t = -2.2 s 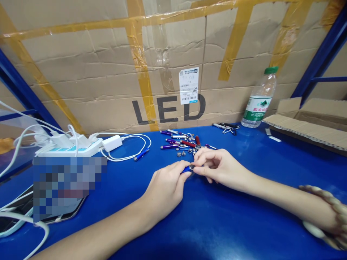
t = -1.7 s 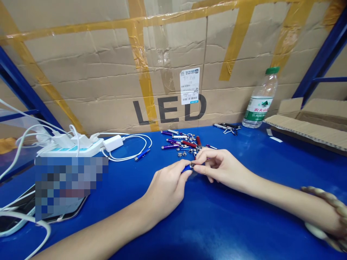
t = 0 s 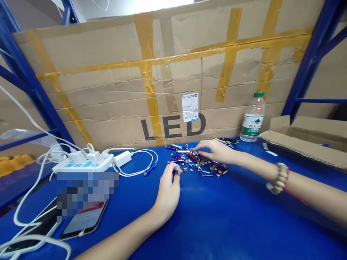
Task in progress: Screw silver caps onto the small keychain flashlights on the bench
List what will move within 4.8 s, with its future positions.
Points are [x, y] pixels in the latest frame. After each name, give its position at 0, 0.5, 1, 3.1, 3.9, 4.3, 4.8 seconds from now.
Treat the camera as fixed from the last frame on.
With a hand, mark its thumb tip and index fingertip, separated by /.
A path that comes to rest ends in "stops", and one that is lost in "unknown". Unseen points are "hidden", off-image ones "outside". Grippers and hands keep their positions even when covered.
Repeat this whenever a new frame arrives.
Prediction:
blue keychain flashlight: [175, 172] [174, 177] [173, 175] hidden [170, 172] [177, 174] [189, 177]
left hand: [178, 170]/[181, 174] [179, 176]/[179, 179] [177, 178]/[178, 178] unknown
right hand: [198, 151]/[193, 152] [185, 156]/[183, 154] [187, 154]/[188, 155] [178, 169]/[167, 163] [188, 164]/[182, 162] [183, 162]/[180, 159] [198, 177]/[196, 174]

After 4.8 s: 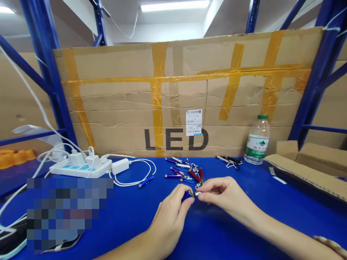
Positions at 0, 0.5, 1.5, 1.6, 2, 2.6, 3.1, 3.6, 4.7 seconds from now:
blue keychain flashlight: [187, 195] [192, 201] [194, 205] [195, 207] [196, 209] [193, 201] [190, 200] [194, 212] [194, 203]
silver cap with keyring clasp: [197, 194] [199, 199] [201, 203] [202, 206] [202, 207] [201, 197] [198, 197] [203, 210] [201, 200]
left hand: [192, 197]/[196, 199] [196, 203]/[203, 193] [195, 207]/[204, 207] [195, 208]/[206, 210] [195, 210]/[203, 213] [193, 203]/[204, 194] [193, 200]/[199, 195] [195, 213]/[198, 217] [195, 206]/[204, 200]
right hand: [196, 196]/[195, 193] [198, 197]/[199, 197] [204, 200]/[207, 211] [204, 203]/[208, 213] [198, 212]/[210, 215] [195, 197]/[208, 211] [200, 202]/[197, 198] [200, 209]/[207, 219] [196, 199]/[206, 209]

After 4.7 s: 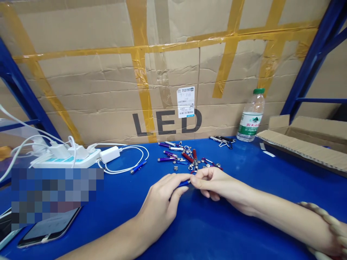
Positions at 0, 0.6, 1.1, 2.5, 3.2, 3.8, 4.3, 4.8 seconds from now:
blue keychain flashlight: [184, 183] [180, 182] [184, 193] [183, 186] [181, 184] [187, 190] [185, 190] [184, 187]
silver cap with keyring clasp: [191, 180] [187, 180] [192, 193] [191, 183] [189, 182] [192, 190] [191, 189] [189, 184]
left hand: [185, 186]/[194, 179] [184, 182]/[192, 177] [186, 195]/[190, 198] [187, 188]/[196, 183] [187, 184]/[194, 182] [185, 190]/[184, 207] [186, 191]/[196, 191] [184, 189]/[192, 184]
right hand: [185, 180]/[197, 187] [191, 183]/[188, 180] [192, 191]/[195, 199] [187, 188]/[195, 191] [191, 185]/[192, 187] [195, 188]/[196, 197] [190, 189]/[195, 196] [187, 191]/[196, 193]

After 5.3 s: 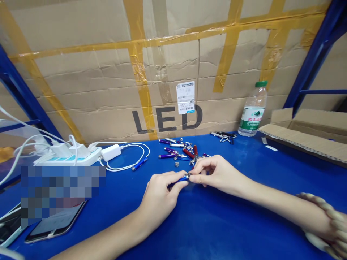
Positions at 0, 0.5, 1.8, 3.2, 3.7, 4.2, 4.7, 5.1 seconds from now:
blue keychain flashlight: [182, 179] [186, 185] [179, 182] [188, 186] [180, 179] [183, 180] [189, 187] [188, 187]
silver cap with keyring clasp: [189, 176] [192, 182] [190, 178] [192, 182] [188, 175] [192, 178] [195, 186] [195, 185]
left hand: [187, 180]/[194, 179] [189, 186]/[196, 189] [188, 179]/[193, 178] [188, 186]/[191, 188] [186, 178]/[193, 173] [189, 183]/[196, 185] [189, 188]/[196, 196] [187, 187]/[197, 189]
right hand: [189, 183]/[192, 181] [190, 186]/[195, 186] [193, 180]/[189, 177] [187, 187]/[202, 189] [189, 179]/[191, 173] [194, 178]/[195, 182] [197, 186]/[201, 193] [191, 191]/[203, 192]

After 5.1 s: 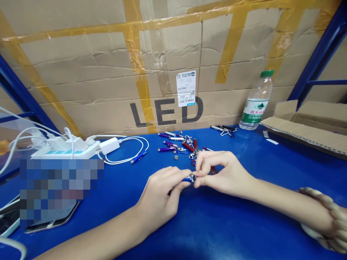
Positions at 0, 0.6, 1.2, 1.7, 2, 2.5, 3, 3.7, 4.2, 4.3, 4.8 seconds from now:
blue keychain flashlight: [187, 180] [184, 175] [177, 174] [185, 180] [186, 184] [179, 176] [175, 172] [171, 161] [166, 159] [166, 162] [174, 167]
silver cap with keyring clasp: [194, 178] [190, 172] [188, 169] [192, 177] [194, 183] [188, 171] [185, 165] [220, 167] [247, 169] stops
left hand: [186, 180]/[196, 182] [185, 176]/[194, 171] [185, 173]/[194, 171] [188, 180]/[196, 188] [188, 185]/[198, 192] [188, 175]/[195, 178] [186, 169]/[188, 180] [180, 158]/[182, 160] [176, 156]/[178, 158] [177, 158]/[178, 158] [182, 168]/[183, 167]
right hand: [190, 184]/[202, 185] [189, 179]/[199, 178] [187, 173]/[192, 173] [190, 183]/[195, 183] [190, 185]/[198, 191] [187, 174]/[193, 174] [188, 167]/[184, 165] [195, 150]/[191, 147] [207, 139]/[204, 138] [217, 144]/[215, 143] [215, 159]/[210, 156]

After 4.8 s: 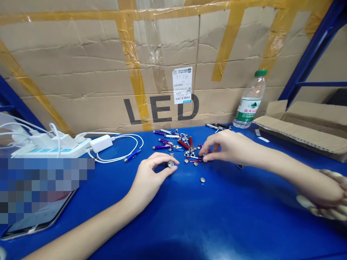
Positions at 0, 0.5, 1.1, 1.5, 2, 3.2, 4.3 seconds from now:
blue keychain flashlight: [169, 165] [171, 167] [175, 165] [173, 171] [170, 165] [174, 171] [172, 165]
silver button cell battery: [203, 180] [192, 176] [186, 163] [181, 166] [172, 164] hidden hidden
left hand: [177, 166]/[178, 164] [179, 169]/[182, 165] [182, 170]/[183, 165] [184, 174]/[187, 166] [177, 168]/[177, 166] [186, 173]/[188, 166] [182, 165]/[182, 162]
right hand: [209, 156]/[205, 153] [193, 179]/[192, 178] [186, 166]/[187, 166] [187, 168]/[184, 170] [189, 167]/[184, 161] [185, 168]/[184, 171] [192, 171]/[188, 169]

